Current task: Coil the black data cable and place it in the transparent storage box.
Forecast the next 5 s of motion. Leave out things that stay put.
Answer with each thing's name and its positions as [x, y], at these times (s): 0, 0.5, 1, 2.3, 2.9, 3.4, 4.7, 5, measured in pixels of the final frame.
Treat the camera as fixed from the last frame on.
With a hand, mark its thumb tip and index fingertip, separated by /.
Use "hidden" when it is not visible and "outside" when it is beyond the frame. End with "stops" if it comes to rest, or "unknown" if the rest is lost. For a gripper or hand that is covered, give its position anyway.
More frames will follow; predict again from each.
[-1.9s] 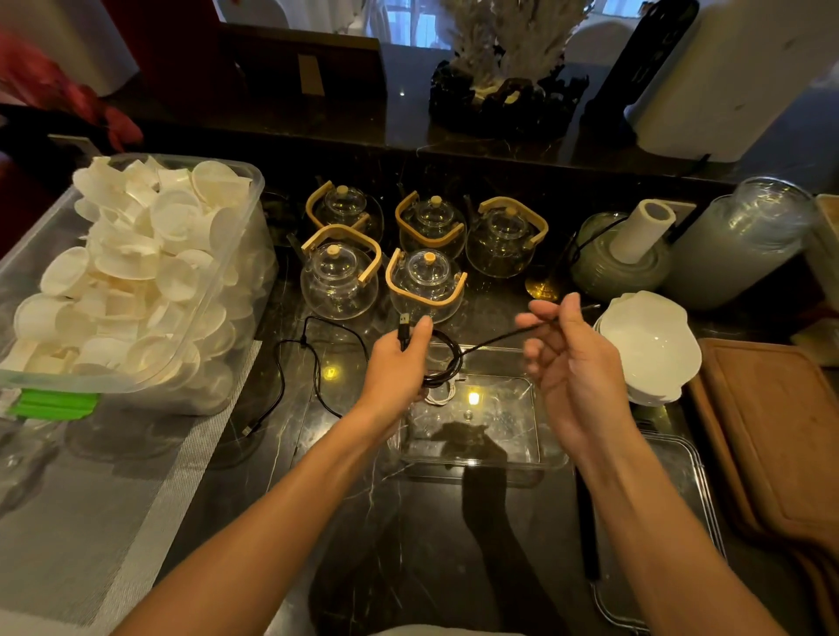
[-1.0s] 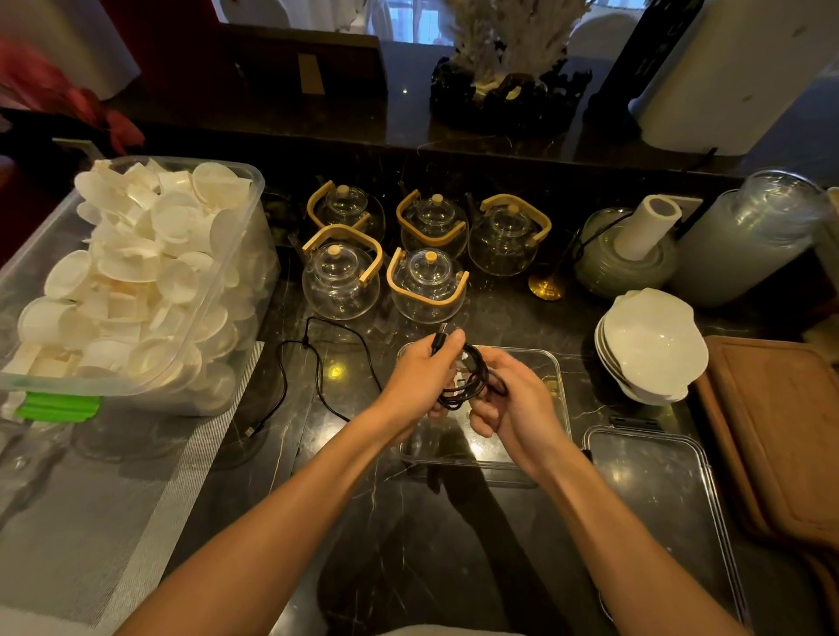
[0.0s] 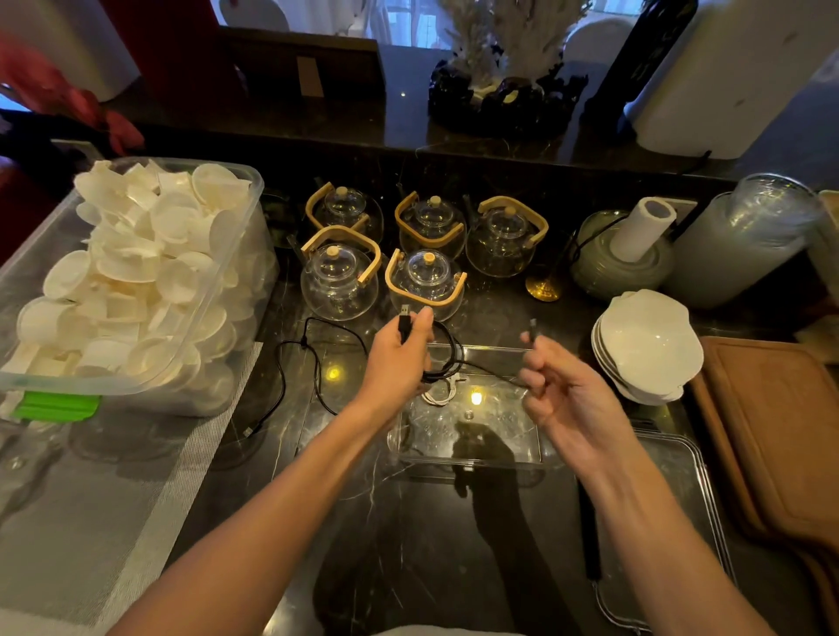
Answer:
black data cable: [446, 357] [465, 365] [466, 381] [459, 390] [458, 393] [467, 390] [497, 399] [494, 393]
left hand: [429, 309]/[428, 342] [465, 321]/[462, 352] [475, 341]/[472, 370] [473, 339]/[458, 368] [469, 344]/[465, 375] [474, 379]/[470, 370] [483, 382]/[489, 382] [480, 378]/[479, 378]
right hand: [531, 345]/[518, 339] [481, 375]/[453, 366] [474, 361]/[472, 359] [466, 385]/[457, 389] [474, 365]/[471, 352] [483, 368]/[477, 377] [503, 396]/[506, 387] [505, 392]/[514, 385]

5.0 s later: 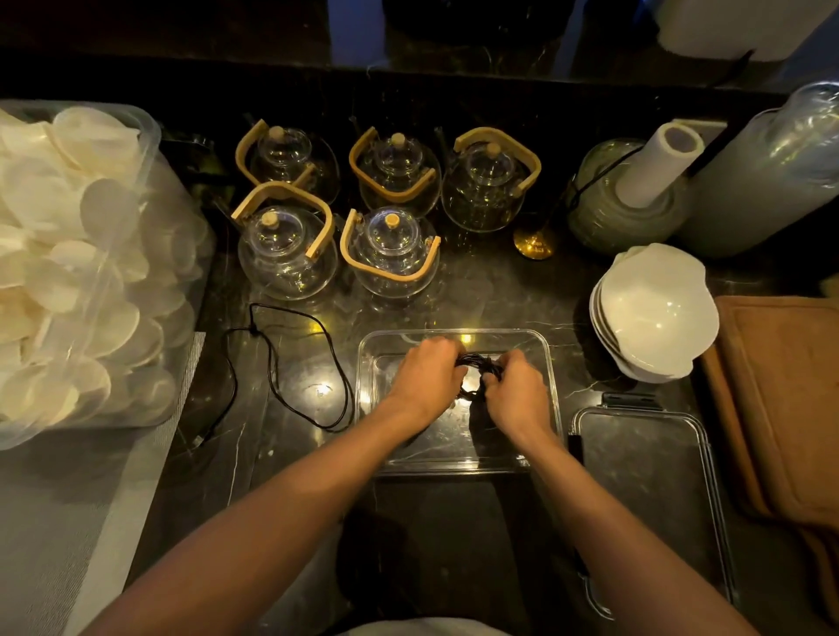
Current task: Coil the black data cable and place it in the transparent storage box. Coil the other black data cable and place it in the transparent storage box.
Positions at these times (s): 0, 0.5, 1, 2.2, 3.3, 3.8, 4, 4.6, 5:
black data cable: [273, 362] [273, 362] [273, 362] [263, 354] [398, 482] [425, 424] [439, 433] [453, 469] [479, 431]
left hand: [459, 364]/[459, 363] [456, 364]/[461, 359] [365, 330]/[366, 321] [232, 387]/[232, 379] [439, 373]/[475, 383] [416, 299]/[505, 321] [432, 300]/[541, 339] [425, 378]/[431, 453] [434, 365]/[475, 407]
right hand: [490, 374]/[499, 365] [491, 380]/[502, 362] [400, 348]/[407, 326] [247, 373]/[242, 373] [393, 469]/[358, 475] [434, 434]/[451, 485] [430, 450]/[466, 493] [429, 403]/[432, 436] [439, 362]/[419, 388]

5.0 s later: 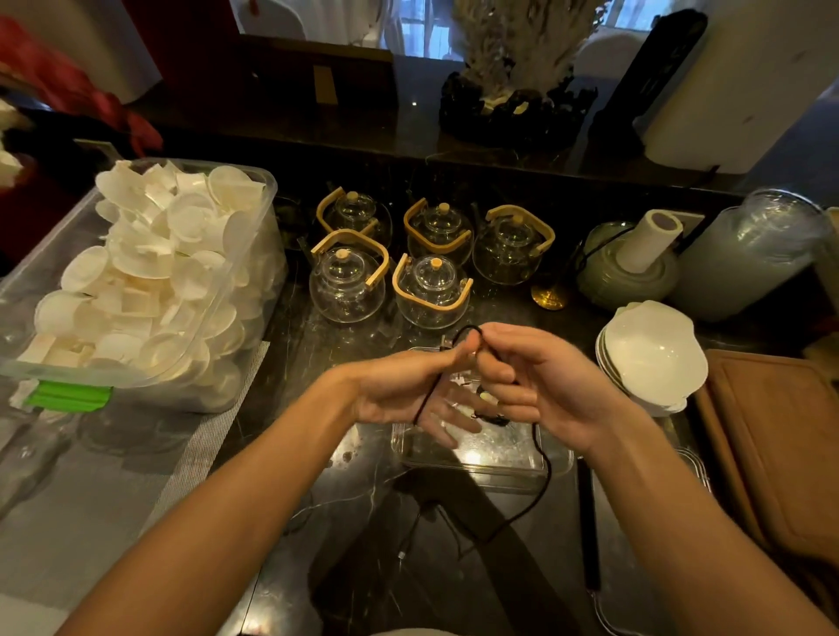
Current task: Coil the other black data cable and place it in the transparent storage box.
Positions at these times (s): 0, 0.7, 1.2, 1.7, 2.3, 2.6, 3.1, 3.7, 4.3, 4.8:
black data cable: [505, 407] [466, 386] [495, 397] [471, 374] [461, 399] [462, 374] [455, 353] [496, 381] [473, 394] [473, 385]
left hand: [475, 347]/[502, 389] [466, 290]/[507, 299] [505, 356]/[540, 405] [473, 316]/[497, 333] [501, 349]/[536, 396] [485, 331]/[506, 364] [467, 309]/[496, 320] [497, 338]/[477, 363] [480, 347]/[462, 367] [475, 327]/[473, 360]
right hand: [483, 333]/[468, 349] [467, 427]/[494, 475] [528, 336]/[538, 355] [475, 402]/[474, 451] [502, 368]/[515, 392] [488, 341]/[488, 362] [474, 418]/[471, 461] [514, 371]/[499, 369] [473, 388]/[475, 401] [483, 381]/[474, 390]

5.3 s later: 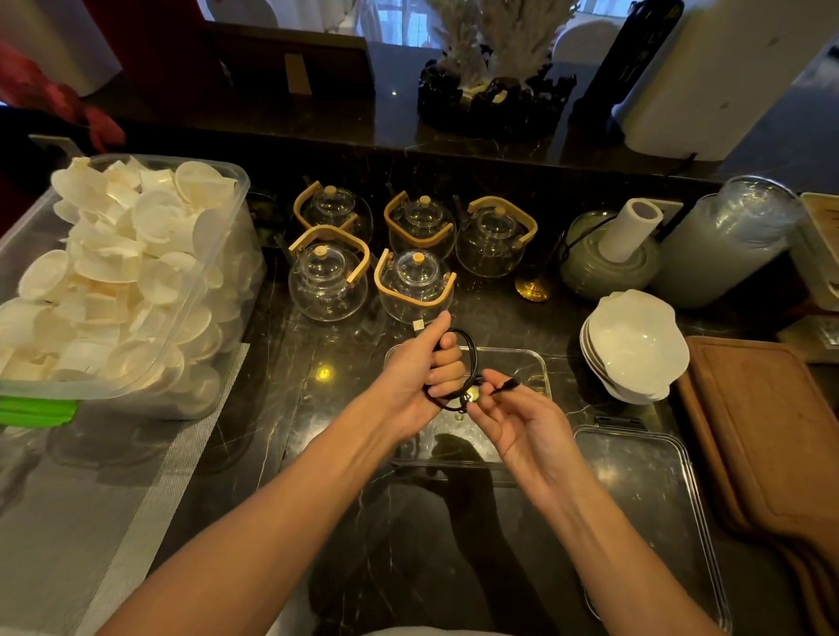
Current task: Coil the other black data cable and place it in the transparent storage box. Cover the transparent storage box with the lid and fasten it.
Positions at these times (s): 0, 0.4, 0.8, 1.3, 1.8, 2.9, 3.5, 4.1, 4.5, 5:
black data cable: [454, 371] [462, 386] [451, 387] [458, 377] [468, 387] [462, 399] [454, 408] [440, 435] stops
left hand: [451, 316]/[450, 346] [461, 326]/[458, 358] [457, 337]/[451, 368] [449, 335]/[442, 362] [471, 339]/[460, 370] [468, 361]/[458, 384] [449, 402]/[451, 407] [433, 421]/[433, 412] [433, 423]/[434, 412] [543, 411]/[540, 387]
right hand: [494, 386]/[480, 373] [479, 380]/[465, 398] [455, 405]/[449, 386] [495, 351]/[479, 356] [477, 381]/[468, 387] [487, 365]/[493, 368] [469, 411]/[471, 406] [451, 431]/[466, 445] [456, 423]/[467, 437] [582, 392]/[586, 376]

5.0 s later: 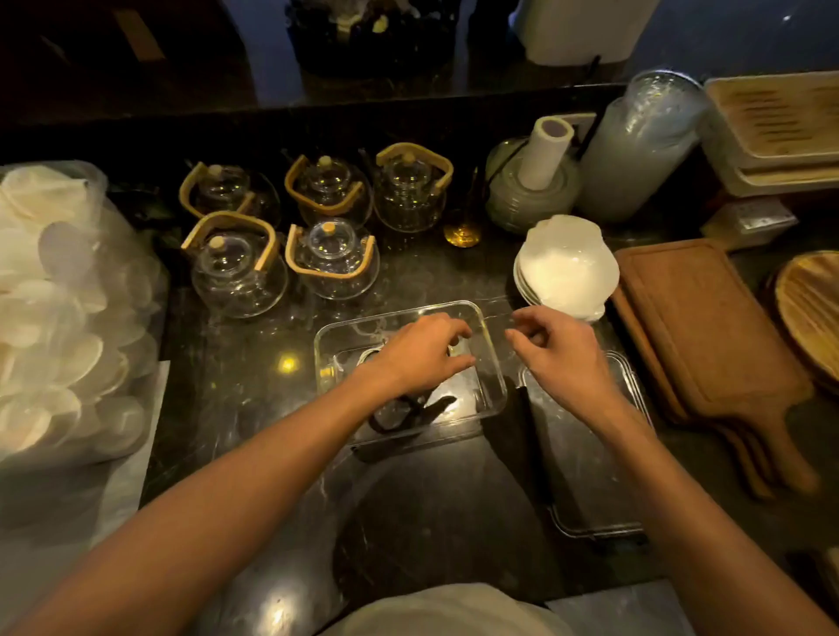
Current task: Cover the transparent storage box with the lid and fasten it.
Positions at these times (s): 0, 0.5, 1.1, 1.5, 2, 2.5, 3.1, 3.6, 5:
transparent lid with black clips: [587, 446] [595, 436] [624, 430] [654, 401] [550, 341] [390, 364] [405, 362] stops
left hand: [480, 360]/[475, 336] [559, 453]/[568, 440] [570, 463]/[575, 455] [627, 367]/[637, 334] [431, 301]/[400, 251] [292, 360]/[297, 371] [323, 369]/[318, 386] [320, 380]/[316, 391] [314, 378]/[323, 374]
right hand: [513, 333]/[516, 315] [584, 478]/[592, 451] [572, 510]/[594, 462] [704, 435]/[706, 432] [625, 298]/[624, 295] [456, 325]/[465, 341] [474, 327]/[489, 313] [483, 327]/[490, 318] [490, 335]/[480, 338]

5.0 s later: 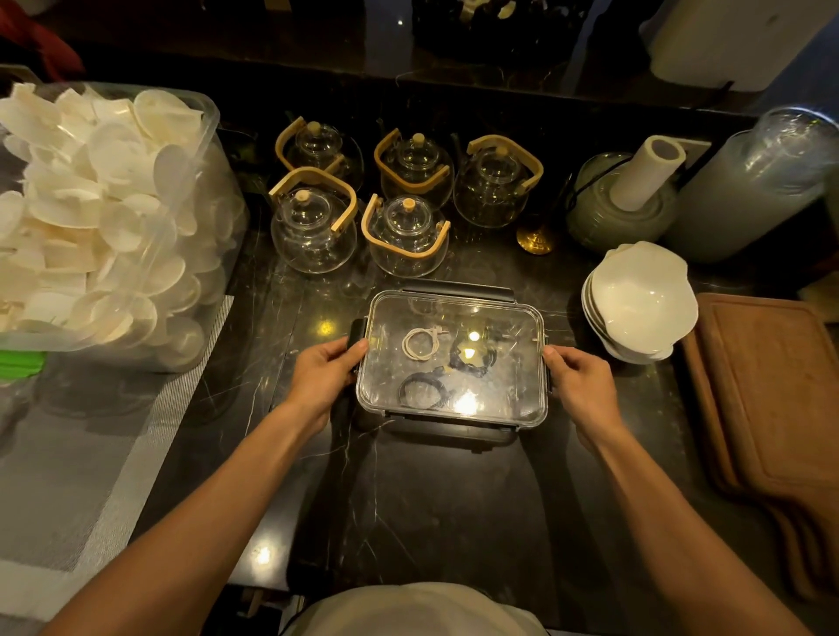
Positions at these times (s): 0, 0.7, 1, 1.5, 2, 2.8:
transparent lid with black clips: [452, 358] [450, 347] [451, 348] [440, 342] [438, 338] [435, 332]
transparent storage box: [452, 368] [450, 357] [450, 357] [440, 351] [438, 347] [435, 340]
left hand: [365, 345]/[373, 344] [446, 391]/[406, 315] [443, 416]/[407, 324] [428, 410]/[392, 324] [420, 403]/[391, 320] [408, 354]/[397, 309]
right hand: [546, 348]/[536, 348] [492, 308]/[495, 277] [468, 311]/[482, 277] [456, 298]/[474, 278] [455, 293]/[473, 284] [463, 362]/[480, 320]

